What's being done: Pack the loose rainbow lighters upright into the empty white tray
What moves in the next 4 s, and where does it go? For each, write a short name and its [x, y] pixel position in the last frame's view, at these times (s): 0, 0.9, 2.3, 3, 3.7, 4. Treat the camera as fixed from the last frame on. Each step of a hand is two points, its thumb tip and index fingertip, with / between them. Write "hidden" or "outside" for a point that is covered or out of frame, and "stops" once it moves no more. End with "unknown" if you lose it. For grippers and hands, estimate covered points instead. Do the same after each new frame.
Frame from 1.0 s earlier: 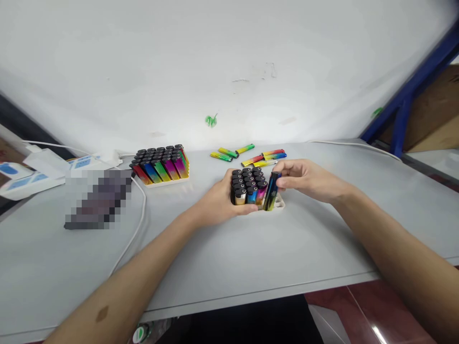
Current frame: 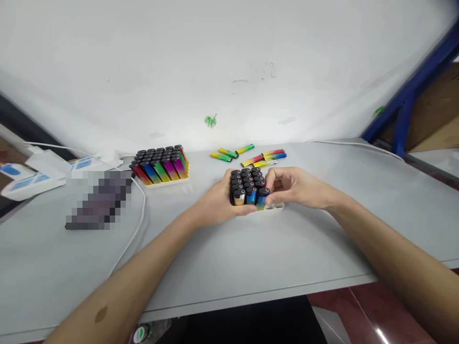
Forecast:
silver and gold lighter: [265, 163] [265, 163] [290, 166] stops
right hand: [265, 202]/[271, 191] [288, 163]/[283, 156] [285, 148]/[288, 154] [285, 146]/[285, 167] [283, 156]/[289, 176] [284, 155]/[292, 174]

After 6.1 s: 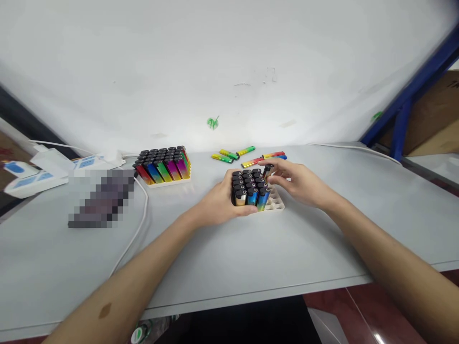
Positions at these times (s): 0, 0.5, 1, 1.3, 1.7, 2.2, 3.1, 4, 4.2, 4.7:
blue and yellow lighter: [278, 158] [278, 158] [278, 158] [278, 158] [278, 158] [281, 165] [300, 160] [296, 168] [296, 168] [283, 168]
left hand: [258, 210]/[247, 176] [261, 211]/[243, 167] [259, 209]/[248, 175] [258, 208]/[248, 176] [259, 208]/[248, 178] stops
right hand: [269, 178]/[256, 165] [269, 178]/[256, 162] [269, 178]/[256, 162] [267, 176]/[254, 165] [281, 167]/[278, 154] [284, 171]/[287, 165] [292, 146]/[293, 156] [290, 151]/[294, 172] [289, 156]/[293, 172] [282, 154]/[275, 167]

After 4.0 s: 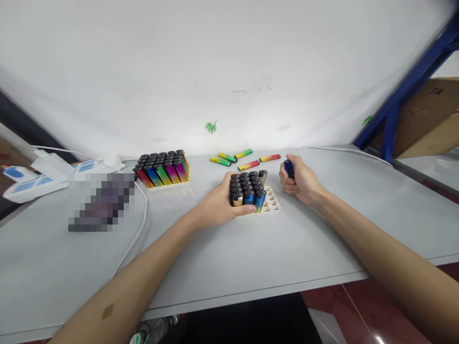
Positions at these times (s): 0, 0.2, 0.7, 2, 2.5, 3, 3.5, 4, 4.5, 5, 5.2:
blue and yellow lighter: [290, 170] [290, 170] [277, 171] [264, 183] stops
red and yellow lighter: [270, 158] [270, 158] [270, 158] [270, 158] [270, 158] [278, 164] [291, 162] [288, 163] [286, 166] [289, 164] [290, 166]
right hand: [285, 154]/[290, 174] [284, 159]/[289, 174] [277, 157]/[271, 169] [263, 186]/[274, 184] [278, 169]/[276, 156] [279, 170]/[283, 165] [288, 151]/[294, 154] [284, 150]/[278, 162] [281, 148]/[281, 169] [287, 145]/[291, 171] [285, 151]/[294, 171]

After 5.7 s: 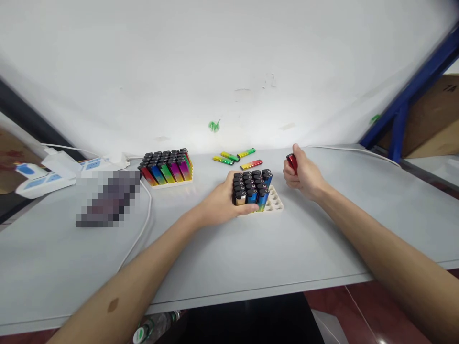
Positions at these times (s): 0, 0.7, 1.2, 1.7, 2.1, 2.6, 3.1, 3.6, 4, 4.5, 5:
red and yellow lighter: [293, 164] [288, 171] [275, 186] [271, 185] stops
red and yellow lighter: [252, 164] [252, 164] [252, 164] [252, 164] [252, 164] [252, 164] [257, 170] [286, 163] stops
right hand: [290, 146]/[296, 169] [284, 152]/[284, 175] [276, 175]/[278, 180] [271, 187]/[278, 183] [268, 195]/[276, 188] [272, 173]/[267, 168] [266, 174]/[267, 172] [279, 146]/[277, 155] [283, 142]/[278, 159] [281, 150]/[288, 166] [281, 147]/[288, 167]

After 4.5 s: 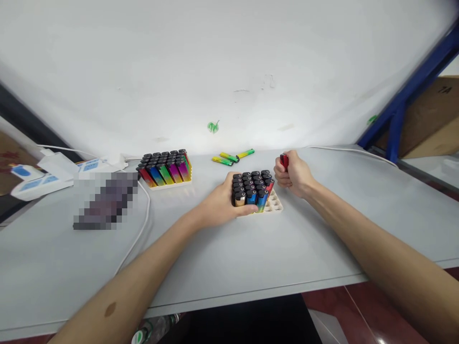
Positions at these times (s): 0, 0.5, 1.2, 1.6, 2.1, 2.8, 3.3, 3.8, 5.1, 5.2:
white lighter tray: [258, 201] [258, 200] [258, 201] [248, 194] [249, 193] [251, 197] stops
red and yellow lighter: [285, 164] [284, 165] [274, 170] [267, 178] [260, 185] [264, 191] stops
green and yellow lighter: [245, 154] [245, 154] [245, 154] [245, 154] [245, 154] [245, 154] [245, 153] [285, 164] [294, 173] [291, 172]
green and yellow lighter: [229, 157] [229, 157] [229, 157] [229, 157] [229, 157] [229, 157] [227, 156] [270, 167] stops
green and yellow lighter: [222, 161] [222, 161] [222, 161] [222, 161] [222, 161] [222, 161] [221, 161] [262, 167] stops
left hand: [258, 208]/[246, 182] [258, 208]/[246, 181] [258, 209]/[246, 183] [249, 198]/[236, 172] [248, 198]/[235, 174] [252, 206]/[240, 179] [252, 211]/[242, 185] [251, 208]/[243, 180] stops
right hand: [280, 150]/[287, 166] [280, 147]/[288, 168] [269, 156]/[275, 171] [269, 165]/[272, 174] [259, 184]/[266, 181] [264, 171]/[265, 169] [231, 167]/[222, 160] [272, 174]/[266, 160] [285, 160]/[280, 167] [283, 159]/[278, 167]

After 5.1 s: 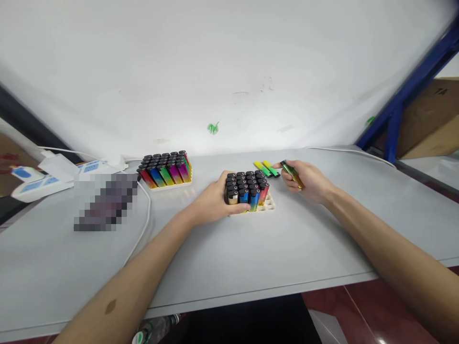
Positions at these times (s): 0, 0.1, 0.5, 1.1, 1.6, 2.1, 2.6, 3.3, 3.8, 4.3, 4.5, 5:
green and yellow lighter: [293, 174] [289, 173] [288, 172] [297, 168] [296, 168] [295, 171] [279, 186] [267, 197] stops
left hand: [251, 208]/[240, 180] [251, 208]/[241, 180] [251, 208]/[240, 182] [251, 208]/[240, 182] [251, 208]/[239, 181] [250, 212]/[238, 171] [243, 222]/[241, 185] stops
right hand: [284, 161]/[279, 168] [282, 161]/[277, 168] [285, 156]/[282, 176] [292, 153]/[300, 174] [292, 153]/[299, 176] [288, 158]/[295, 177] [280, 179]/[279, 186] [268, 197]/[275, 190] [268, 200]/[275, 195] [274, 177]/[272, 169] [275, 179]/[276, 172] [283, 172]/[293, 171]

